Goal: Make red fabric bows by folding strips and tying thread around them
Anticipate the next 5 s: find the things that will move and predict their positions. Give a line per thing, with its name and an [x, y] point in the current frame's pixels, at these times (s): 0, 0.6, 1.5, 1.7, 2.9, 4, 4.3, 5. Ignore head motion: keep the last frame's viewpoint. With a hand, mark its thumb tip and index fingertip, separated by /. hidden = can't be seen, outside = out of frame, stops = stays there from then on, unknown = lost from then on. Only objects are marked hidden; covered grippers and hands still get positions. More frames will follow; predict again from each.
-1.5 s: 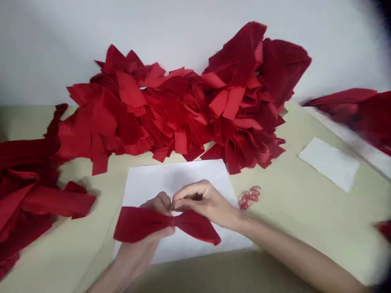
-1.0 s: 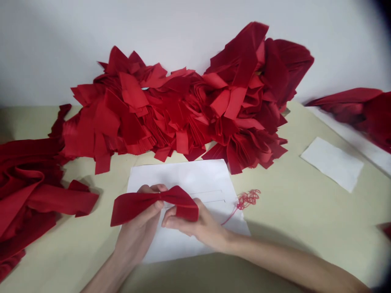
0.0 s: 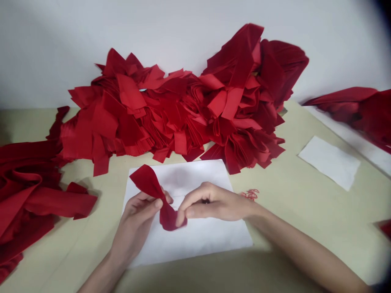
red fabric bow: [161, 198] [158, 210] [153, 210] [152, 210] [171, 203] [177, 211] [176, 213] [176, 216]
left hand: [165, 199]/[166, 197] [159, 206]/[160, 207] unknown
right hand: [185, 209]/[174, 220] [180, 202]/[184, 219] [234, 169]/[243, 187] [212, 178]/[210, 185] [220, 165]/[206, 154] [178, 196]/[181, 202] [172, 200]/[178, 203] [173, 204]/[176, 204]

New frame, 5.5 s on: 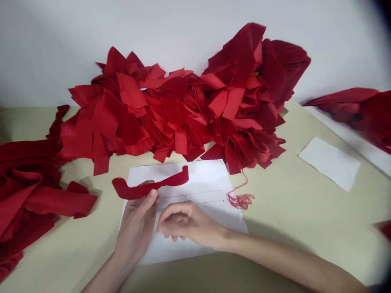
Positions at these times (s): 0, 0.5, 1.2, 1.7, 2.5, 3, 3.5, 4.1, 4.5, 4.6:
red fabric bow: [156, 186] [175, 182] [185, 183] [186, 184] [187, 185] [184, 183] [180, 196] [181, 194] [190, 191] [189, 191]
left hand: [158, 188]/[156, 190] [154, 185]/[149, 190] [157, 191]/[152, 181] [153, 188]/[150, 184] [154, 187]/[148, 182] [155, 189]/[152, 172] [173, 199]/[171, 196] [169, 202]/[170, 196] [162, 200]/[162, 192] [162, 199]/[161, 195]
right hand: [160, 226]/[162, 227] [191, 181]/[190, 183] [210, 176]/[203, 173] [217, 183]/[206, 174] [218, 181]/[211, 177] [214, 178]/[206, 177] [206, 187]/[198, 186] [208, 184]/[203, 181] [216, 178]/[216, 176] [216, 179]/[216, 176]

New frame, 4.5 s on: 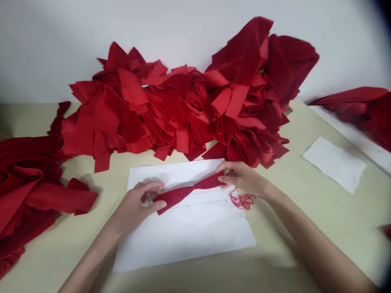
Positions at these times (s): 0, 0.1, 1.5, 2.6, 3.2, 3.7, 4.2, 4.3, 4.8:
red fabric bow: [191, 190] [190, 190] [187, 186] [188, 185] [188, 185] [185, 186] [183, 201] [184, 206] [184, 207]
left hand: [163, 198]/[163, 191] [163, 198]/[162, 194] [154, 189]/[155, 183] [152, 187]/[152, 182] [132, 176]/[138, 173] [151, 186]/[158, 183] [179, 204]/[181, 204] [182, 207]/[182, 216] [182, 207]/[181, 218]
right hand: [218, 178]/[217, 175] [218, 178]/[218, 176] [218, 184]/[218, 179] [221, 181]/[219, 178] [239, 153]/[234, 155] [195, 187]/[191, 183] [191, 202]/[188, 202] [189, 206]/[187, 208] [191, 208]/[186, 205]

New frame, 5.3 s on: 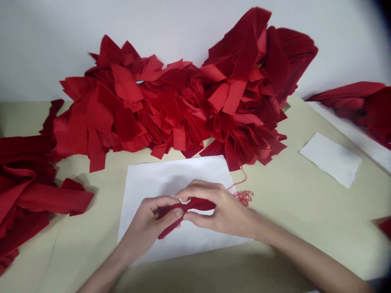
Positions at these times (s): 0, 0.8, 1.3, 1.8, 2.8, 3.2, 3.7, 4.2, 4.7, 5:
red fabric bow: [183, 208] [186, 212] [180, 203] [182, 205] [190, 225] [186, 218] [181, 214] [174, 200] [186, 226] [170, 198]
strand of red thread: hidden hidden [190, 192] [184, 196] [187, 217] [185, 210] [186, 210] [187, 210] [188, 211] [177, 209]
left hand: [185, 207]/[185, 215] [187, 211]/[193, 216] [180, 204]/[187, 202] [185, 209]/[188, 194] [185, 223]/[188, 219] [180, 217]/[186, 214] [176, 215]/[179, 216] [172, 203]/[171, 204] [181, 225]/[181, 230] [169, 203]/[169, 207]
right hand: [188, 213]/[178, 205] [195, 182]/[194, 174] [193, 193]/[199, 192] [194, 201]/[185, 201] [188, 208]/[190, 216] [192, 212]/[191, 217] [195, 205]/[195, 211] [190, 211]/[193, 216] [193, 193]/[191, 201] [189, 222]/[189, 231]

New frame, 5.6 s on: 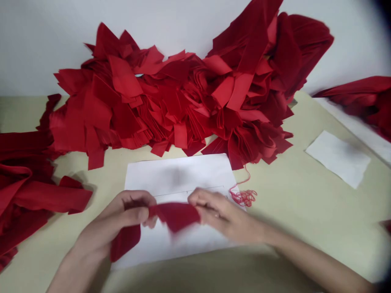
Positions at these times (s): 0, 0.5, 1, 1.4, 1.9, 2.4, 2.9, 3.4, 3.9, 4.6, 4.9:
red fabric bow: [155, 212] [154, 202] [145, 179] [162, 195] [129, 169] [149, 181] [169, 221] [188, 247] [178, 244] [189, 217] [188, 214]
strand of red thread: hidden hidden [179, 201] [214, 183] [224, 229] [232, 215] [230, 192] [182, 199] [203, 195] [186, 205] [178, 199]
left hand: [158, 212]/[157, 219] [149, 205]/[149, 212] [143, 184]/[141, 191] [156, 201]/[156, 201] [127, 174]/[126, 177] [147, 183]/[142, 184] [167, 217]/[171, 218] [190, 249]/[192, 251] [178, 243]/[176, 245] [178, 219]/[185, 217] [174, 214]/[183, 211]
right hand: [196, 209]/[200, 216] [206, 203]/[212, 210] [219, 222]/[223, 230] [245, 168]/[247, 176] [224, 204]/[230, 211] [238, 172]/[226, 145] [218, 167]/[215, 173] [177, 173]/[175, 179] [221, 150]/[221, 152] [188, 207]/[178, 193] [178, 203]/[172, 204]

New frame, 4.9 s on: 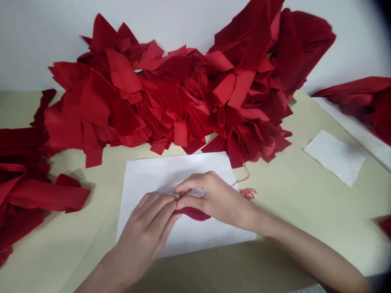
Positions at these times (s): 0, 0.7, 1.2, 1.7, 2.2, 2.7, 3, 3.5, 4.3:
red fabric bow: [188, 212] [189, 210] [166, 186] [163, 190] [161, 192] [165, 192] [163, 191] [160, 188] [166, 189]
strand of red thread: [178, 197] [181, 199] [166, 257] [177, 185] [195, 207] [172, 194] [172, 195] [172, 191] [170, 197]
left hand: [174, 212]/[183, 209] [175, 212]/[184, 208] [165, 188]/[166, 193] [163, 187]/[166, 189] [163, 188]/[166, 189] [166, 190]/[168, 198] [166, 188]/[168, 190] [162, 185]/[166, 188] [170, 194]/[165, 189]
right hand: [179, 201]/[172, 202] [186, 192]/[182, 202] [180, 245]/[176, 253] [179, 184]/[180, 190] [183, 195]/[176, 187] [169, 195]/[169, 205] [174, 191]/[170, 201] [176, 189]/[175, 197] [166, 193]/[168, 201]

